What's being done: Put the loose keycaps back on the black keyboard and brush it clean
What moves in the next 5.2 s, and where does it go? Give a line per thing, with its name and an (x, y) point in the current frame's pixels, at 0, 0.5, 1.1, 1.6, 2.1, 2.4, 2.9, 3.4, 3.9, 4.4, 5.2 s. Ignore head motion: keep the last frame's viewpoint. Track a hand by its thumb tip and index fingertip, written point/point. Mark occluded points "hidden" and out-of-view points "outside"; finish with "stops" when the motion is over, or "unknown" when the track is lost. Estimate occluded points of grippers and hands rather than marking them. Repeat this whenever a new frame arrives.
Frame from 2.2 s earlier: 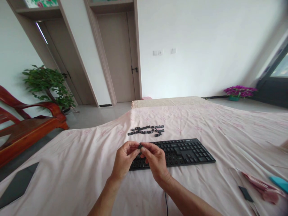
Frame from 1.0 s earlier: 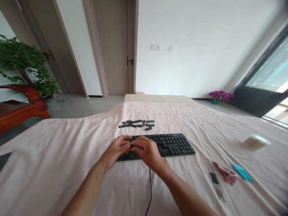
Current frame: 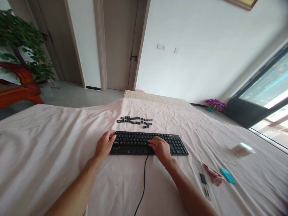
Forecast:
small black keycap: (144, 127) (144, 127) (144, 127) (144, 127) (144, 127) (144, 127) (144, 127) (144, 127) (143, 126) (151, 136) (152, 142)
right hand: (150, 144)/(148, 142) (150, 143)/(148, 144) (150, 144)/(148, 143) (151, 144)/(149, 143) (150, 144)/(148, 145) (151, 145)/(148, 145) (153, 145)/(149, 145) (145, 127)/(145, 128) (144, 126)/(144, 128) (152, 137)/(150, 136) (153, 144)/(152, 145)

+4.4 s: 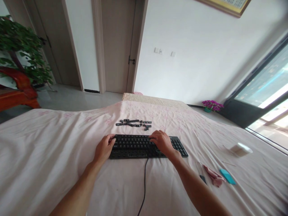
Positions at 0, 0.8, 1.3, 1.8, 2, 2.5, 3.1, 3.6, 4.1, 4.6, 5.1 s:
small black keycap: (150, 139) (152, 145) (151, 145) (151, 146) (151, 145) hidden hidden hidden hidden hidden hidden
small black keycap: (145, 129) (145, 129) (145, 129) (145, 129) (145, 129) (145, 129) (145, 129) (145, 129) (145, 128) (134, 139) (132, 143)
left hand: (114, 140)/(115, 136) (114, 140)/(115, 136) (114, 139)/(115, 136) (114, 140)/(115, 136) (114, 139)/(115, 136) (114, 139)/(115, 136) (114, 139)/(115, 136) (114, 139)/(115, 136) (114, 139)/(115, 136) (133, 145)/(133, 136) (132, 144)/(133, 141)
right hand: (151, 139)/(149, 138) (153, 147)/(152, 148) (152, 147)/(151, 147) (152, 148)/(151, 148) (152, 147)/(151, 148) (156, 151)/(150, 146) (151, 130)/(149, 129) (146, 129)/(146, 130) (145, 128)/(144, 129) (137, 141)/(136, 142) (134, 144)/(134, 146)

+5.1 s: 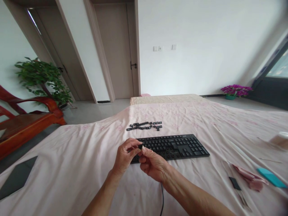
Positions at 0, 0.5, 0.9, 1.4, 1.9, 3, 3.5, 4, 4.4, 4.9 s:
small black keycap: (140, 147) (141, 151) (142, 154) (156, 159) (169, 146) (166, 147) stops
left hand: (140, 148)/(141, 145) (140, 153)/(140, 151) (141, 154)/(141, 152) (150, 162)/(151, 152) (125, 146)/(125, 142) stops
right hand: (143, 149)/(143, 150) (142, 153)/(142, 156) (143, 155)/(145, 157) (158, 158)/(157, 160) (171, 148)/(168, 147) (169, 149)/(168, 150) (169, 149)/(167, 147) (170, 148)/(168, 146) (169, 149)/(167, 147) (169, 149)/(167, 148)

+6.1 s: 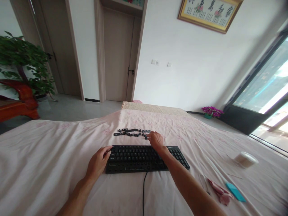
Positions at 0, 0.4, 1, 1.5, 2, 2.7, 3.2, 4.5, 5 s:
small black keycap: (146, 138) (146, 138) (147, 137) (164, 152) (160, 156) (156, 154) (157, 156) (159, 157) (158, 160)
right hand: (149, 138)/(147, 137) (147, 138)/(146, 137) (149, 138)/(148, 137) (165, 153)/(163, 151) (163, 159)/(161, 158) (157, 157)/(158, 160) (158, 157)/(156, 156) (164, 161)/(157, 157) (160, 161)/(157, 161)

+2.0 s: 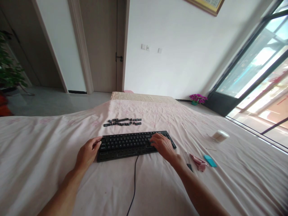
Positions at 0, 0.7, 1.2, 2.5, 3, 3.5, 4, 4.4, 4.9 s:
small black keycap: (150, 140) (146, 139) (147, 141) (148, 141) (148, 144) (154, 144) (154, 151) (155, 151) (151, 155)
left hand: (100, 142)/(102, 138) (100, 142)/(102, 138) (100, 142)/(102, 138) (100, 142)/(102, 138) (100, 142)/(102, 136) (133, 160)/(138, 158) (143, 155)/(146, 154) (146, 158)/(150, 156) (148, 159)/(149, 152)
right hand: (152, 143)/(151, 142) (148, 142)/(148, 144) (148, 142)/(146, 141) (154, 145)/(147, 142) (150, 145)/(148, 145) (155, 145)/(151, 143) (153, 151)/(152, 152) (155, 150)/(154, 152) (150, 156)/(149, 153)

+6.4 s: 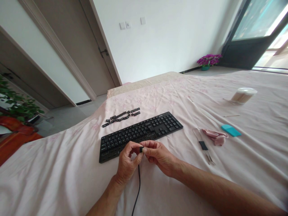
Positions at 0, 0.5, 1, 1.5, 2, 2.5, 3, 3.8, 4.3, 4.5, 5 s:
small black keycap: (141, 149) (141, 150) (141, 149) (141, 151) (140, 151) (139, 149) (134, 143) (139, 150) (147, 130) (147, 131) (144, 130)
left hand: (142, 152)/(141, 149) (141, 153)/(140, 148) (142, 152)/(141, 147) (140, 153)/(140, 148) (138, 152)/(140, 148) (139, 151)/(138, 147) (133, 145)/(135, 138) (135, 150)/(139, 143) (102, 138)/(109, 134) (88, 142)/(94, 138) (93, 143)/(98, 141)
right hand: (143, 150)/(141, 147) (144, 148)/(144, 155) (144, 149)/(146, 155) (144, 151)/(143, 154) (143, 153)/(141, 153) (141, 148)/(140, 151) (137, 145)/(133, 140) (141, 151)/(138, 151) (149, 130)/(148, 129) (148, 132)/(146, 131) (146, 131)/(146, 132)

